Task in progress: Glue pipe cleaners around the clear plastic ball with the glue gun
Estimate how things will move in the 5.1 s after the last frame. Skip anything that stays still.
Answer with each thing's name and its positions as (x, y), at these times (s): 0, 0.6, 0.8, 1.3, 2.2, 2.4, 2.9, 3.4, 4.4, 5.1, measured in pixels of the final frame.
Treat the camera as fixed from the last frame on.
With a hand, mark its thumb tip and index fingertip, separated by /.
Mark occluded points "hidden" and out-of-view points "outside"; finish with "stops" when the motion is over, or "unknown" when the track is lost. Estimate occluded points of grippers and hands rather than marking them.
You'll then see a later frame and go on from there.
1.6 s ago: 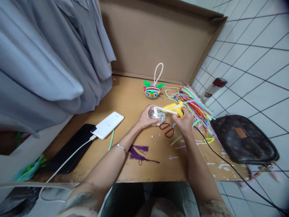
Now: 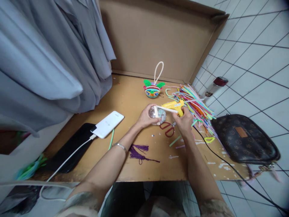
yellow glue gun: (175, 106) (175, 106) (175, 106) (175, 106) (175, 106) (175, 106) (175, 106) (178, 110) (180, 120) (180, 120)
white pipe cleaner: (166, 109) (166, 110) (166, 110) (167, 111) (166, 109) (166, 109) (167, 110) (167, 111) (170, 119) (169, 115)
right hand: (175, 111)/(178, 109) (174, 112)/(177, 110) (174, 112)/(178, 110) (174, 112)/(177, 110) (174, 112)/(177, 110) (174, 112)/(177, 110) (174, 112)/(178, 110) (177, 113)/(181, 113) (164, 117)/(159, 116) (162, 117)/(159, 117)

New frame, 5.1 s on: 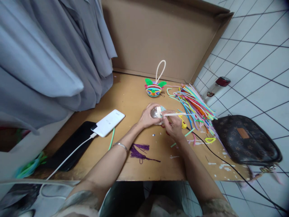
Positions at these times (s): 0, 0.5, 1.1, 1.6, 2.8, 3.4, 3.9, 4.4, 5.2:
clear plastic ball: (158, 115) (158, 114) (158, 115) (155, 111) (154, 110) (154, 110) (156, 111) (158, 114) (158, 114)
yellow glue gun: (182, 121) (182, 121) (182, 121) (182, 121) (187, 107) (181, 105) (176, 107) stops
white pipe cleaner: (171, 115) (170, 114) (169, 115) (165, 111) (150, 100) (153, 98) (156, 100) (160, 103) (161, 102)
left hand: (161, 119)/(160, 107) (161, 119)/(161, 108) (163, 122)/(160, 109) (160, 118)/(154, 104) (159, 113)/(151, 101) (159, 112)/(151, 101) (160, 115)/(155, 103) (161, 118)/(157, 105) (161, 118)/(158, 105)
right hand: (164, 117)/(160, 116) (164, 117)/(161, 117) (164, 117)/(161, 117) (172, 112)/(171, 109) (180, 112)/(183, 114) (176, 108)/(177, 110) (174, 112)/(177, 111) stops

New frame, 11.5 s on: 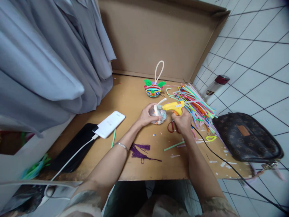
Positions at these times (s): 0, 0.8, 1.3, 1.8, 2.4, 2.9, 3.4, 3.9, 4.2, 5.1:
yellow glue gun: (175, 107) (177, 110) (180, 116) stops
white pipe cleaner: (160, 102) (160, 104) (167, 108) (170, 119) (168, 120) stops
right hand: (173, 113)/(176, 113) (175, 113)/(180, 114) (170, 111)/(176, 101) (165, 116)/(160, 114) (162, 117)/(158, 117) stops

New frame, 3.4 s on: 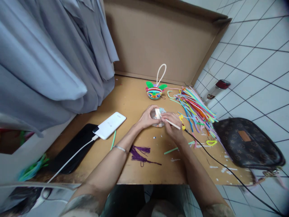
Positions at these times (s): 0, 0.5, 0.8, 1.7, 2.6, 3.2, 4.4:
yellow glue gun: (181, 119) (181, 119) (181, 119) (181, 119) (181, 119) (181, 119) (177, 108)
white pipe cleaner: (170, 122) (169, 123) (168, 123) (168, 122) (169, 122) (161, 113) (156, 104)
right hand: (163, 119)/(160, 120) (162, 120)/(159, 121) (162, 120)/(159, 121) (162, 120)/(160, 121) (163, 119)/(160, 120) (169, 115)/(169, 110) (174, 113)/(178, 112)

